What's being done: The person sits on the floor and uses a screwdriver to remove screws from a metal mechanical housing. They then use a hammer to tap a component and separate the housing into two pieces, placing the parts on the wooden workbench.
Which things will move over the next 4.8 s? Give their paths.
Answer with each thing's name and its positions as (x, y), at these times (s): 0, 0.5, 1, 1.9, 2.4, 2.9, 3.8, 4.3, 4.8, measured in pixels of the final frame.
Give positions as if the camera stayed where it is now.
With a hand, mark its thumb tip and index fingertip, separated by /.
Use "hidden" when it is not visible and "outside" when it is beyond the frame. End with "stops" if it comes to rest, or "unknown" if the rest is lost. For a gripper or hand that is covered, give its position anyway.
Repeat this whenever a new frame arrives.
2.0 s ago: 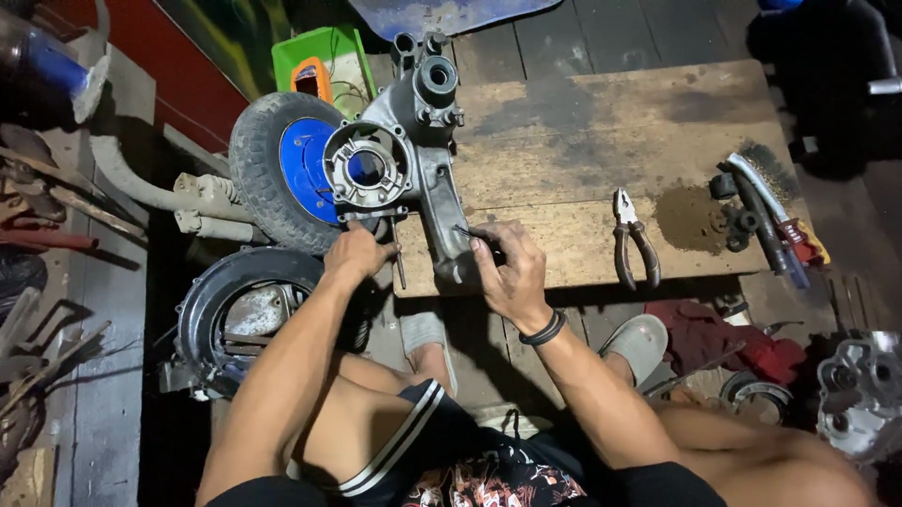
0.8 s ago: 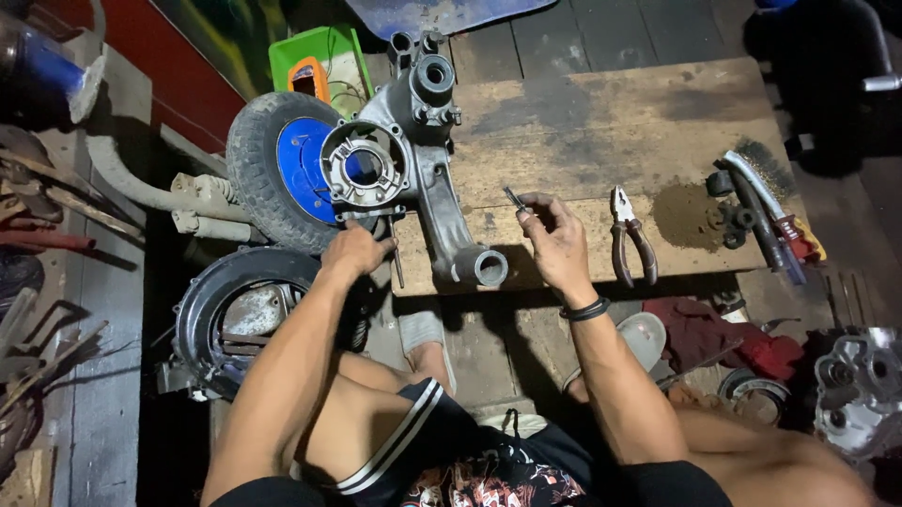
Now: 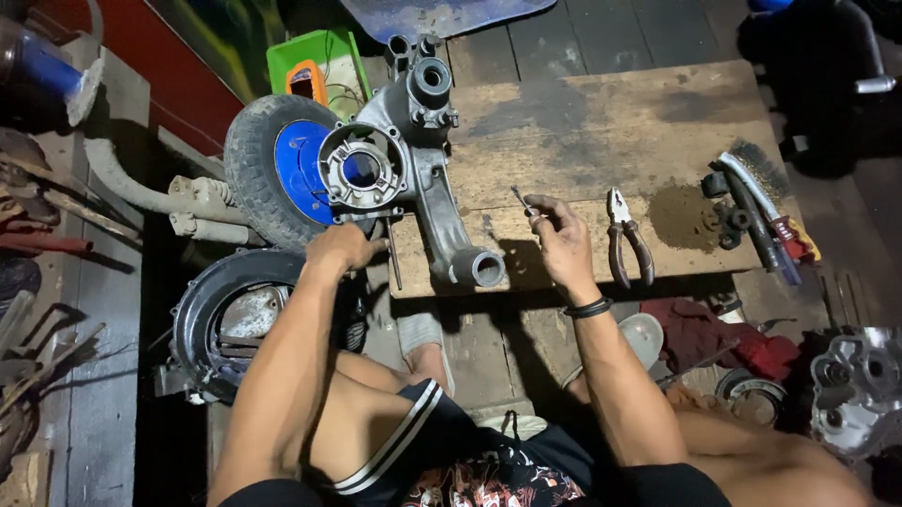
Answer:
small blade with white wrapped handle: (526, 204) (526, 203) (521, 207) (512, 224) (509, 215) (472, 109) (456, 159) (453, 148) (468, 134)
left hand: (391, 244)/(350, 242) (382, 241)/(355, 245) (375, 231)/(352, 235) (403, 193)/(401, 173) (391, 168)/(379, 154) (341, 161)/(326, 146) (349, 154)/(322, 139) stops
right hand: (532, 220)/(528, 200) (530, 223)/(529, 201) (531, 223)/(525, 207) (515, 232)/(512, 218) (521, 224)/(514, 224) (480, 123)/(479, 116) (457, 163)/(461, 163) (460, 140)/(462, 148) (467, 143)/(471, 144)

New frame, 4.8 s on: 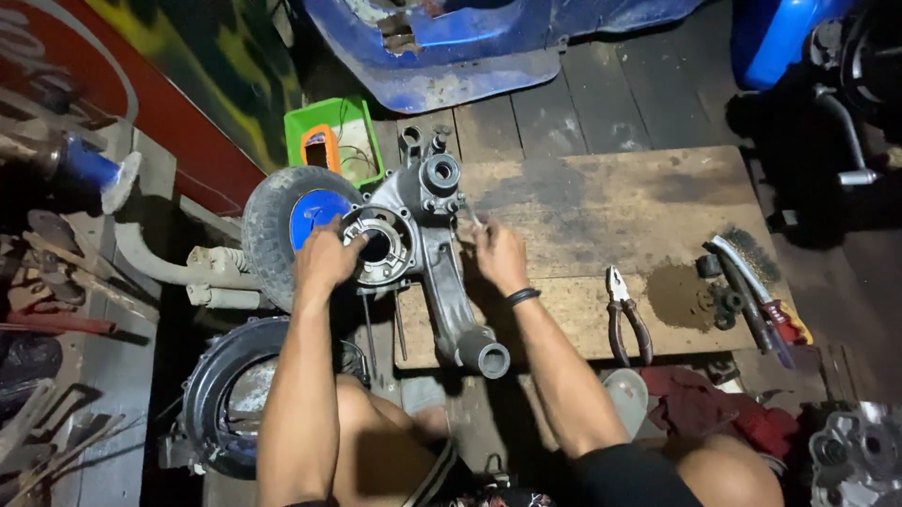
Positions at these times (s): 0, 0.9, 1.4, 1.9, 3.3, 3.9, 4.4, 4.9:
small blade with white wrapped handle: (475, 220) (472, 203) (471, 207) (487, 203) (486, 202) (485, 197) (489, 218) (478, 232)
right hand: (474, 229)/(477, 228) (483, 209)/(485, 202) (477, 213)/(479, 210) (494, 207)/(498, 204) (491, 206)/(495, 203) (488, 201)/(491, 200) (489, 219)/(494, 217) (480, 241)/(482, 229)

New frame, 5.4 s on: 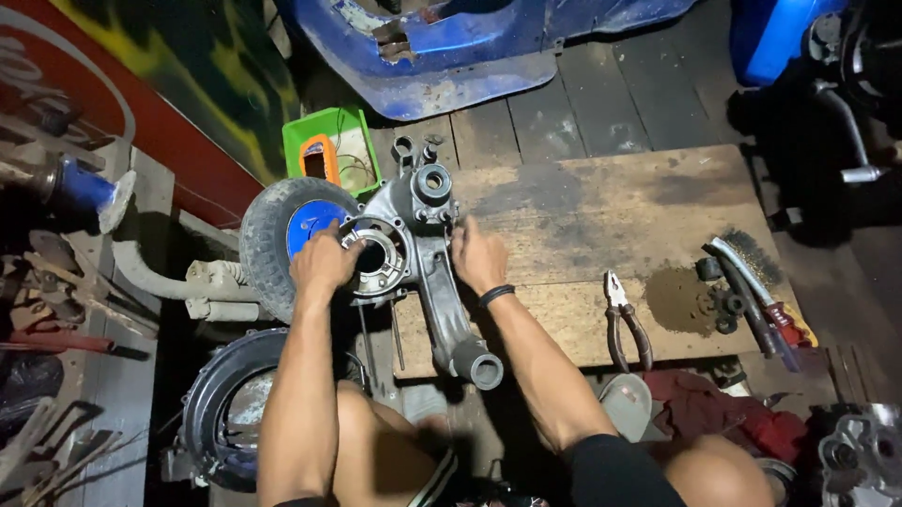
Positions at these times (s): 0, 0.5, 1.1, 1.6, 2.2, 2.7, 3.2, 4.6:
grey metal engine housing: (417, 252) (415, 253) (419, 250) (418, 251) (416, 254) (414, 253) (413, 254) (462, 271)
small blade with white wrapped handle: (457, 223) (453, 235) (457, 214) (465, 224) (461, 239) (462, 255) (461, 237) (533, 278)
left hand: (362, 243)/(336, 225) (361, 246)/(333, 228) (362, 243)/(335, 224) (361, 242)/(336, 224) (338, 242)/(337, 228) (334, 241)/(341, 227) (331, 244)/(339, 232) (558, 264)/(559, 248)
right hand: (457, 233)/(466, 227) (463, 244)/(473, 227) (459, 223)/(463, 222) (471, 235)/(478, 237) (471, 238)/(473, 235) (466, 260)/(470, 256) (461, 238)/(474, 245) (859, 359)/(882, 370)

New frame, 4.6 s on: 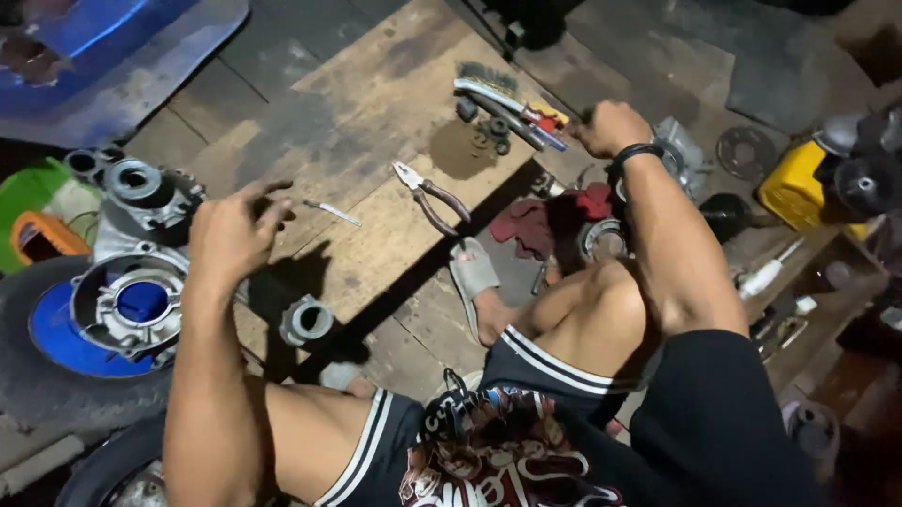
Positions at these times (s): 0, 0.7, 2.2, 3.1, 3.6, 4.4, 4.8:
grey metal engine housing: (176, 261) (176, 261) (176, 261) (168, 289) stops
long dark-handled screwdriver: (544, 268) (544, 268) (509, 176) (242, 161) (199, 133) (138, 132) (144, 130)
left hand: (287, 205)/(284, 190) (477, 258)/(481, 237) (199, 236)/(192, 234) (145, 259)/(126, 244) (144, 256)/(140, 248) (133, 259)/(122, 251) (136, 262)/(125, 253)
right hand: (576, 129)/(595, 127) (551, 259)/(563, 259) (502, 201)/(504, 190) (244, 177)/(242, 157) (174, 142)/(192, 159) (107, 142)/(137, 158) (115, 136)/(137, 153)

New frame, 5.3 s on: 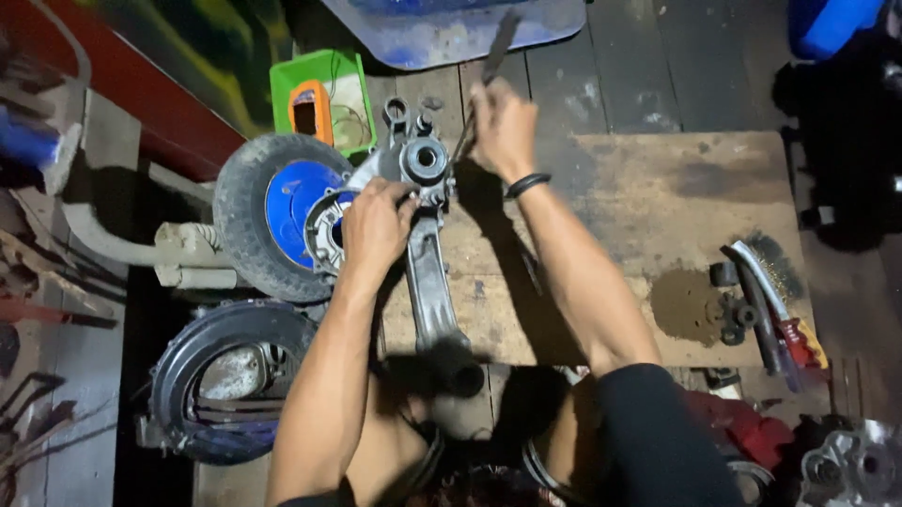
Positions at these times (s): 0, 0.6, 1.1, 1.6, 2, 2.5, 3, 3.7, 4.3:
long dark-handled screwdriver: (483, 85) (500, 95) (493, 101) (516, 118) (534, 142) (463, 244) stops
right hand: (476, 89)/(480, 106) (485, 96)/(486, 116) (478, 110)/(479, 128) (506, 114)/(504, 123) (528, 149)/(542, 127) (463, 260)/(464, 242) (454, 250)/(454, 236) (454, 249)/(450, 243) (454, 248)/(452, 233)

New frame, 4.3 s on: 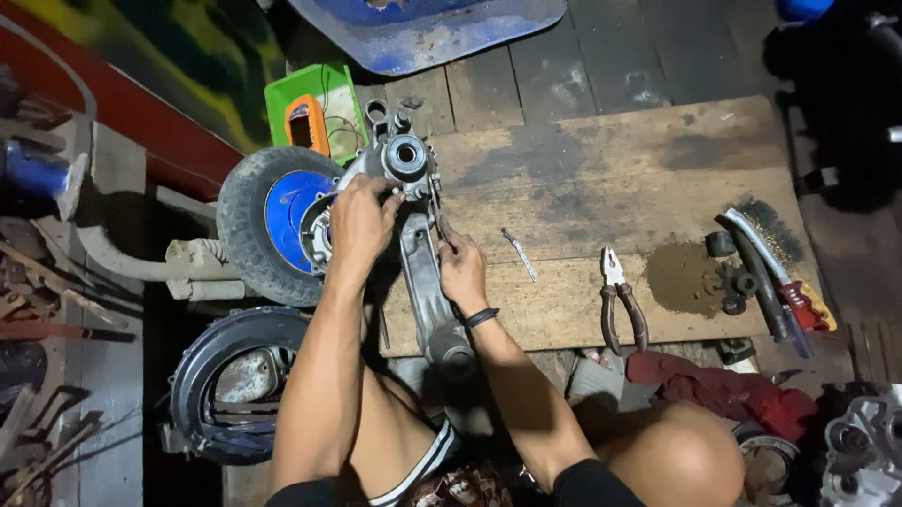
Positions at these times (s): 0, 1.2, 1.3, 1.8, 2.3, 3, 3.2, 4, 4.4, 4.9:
long dark-handled screwdriver: (444, 235) (446, 234) (446, 232) (445, 231) (506, 211) (446, 237) (442, 238) (436, 237) stops
right hand: (440, 244)/(437, 230) (447, 247)/(443, 231) (445, 248)/(442, 229) (443, 239)/(443, 229) (512, 188)/(510, 167) (445, 245)/(447, 233) (445, 240)/(442, 228) (437, 234)/(437, 219) stops

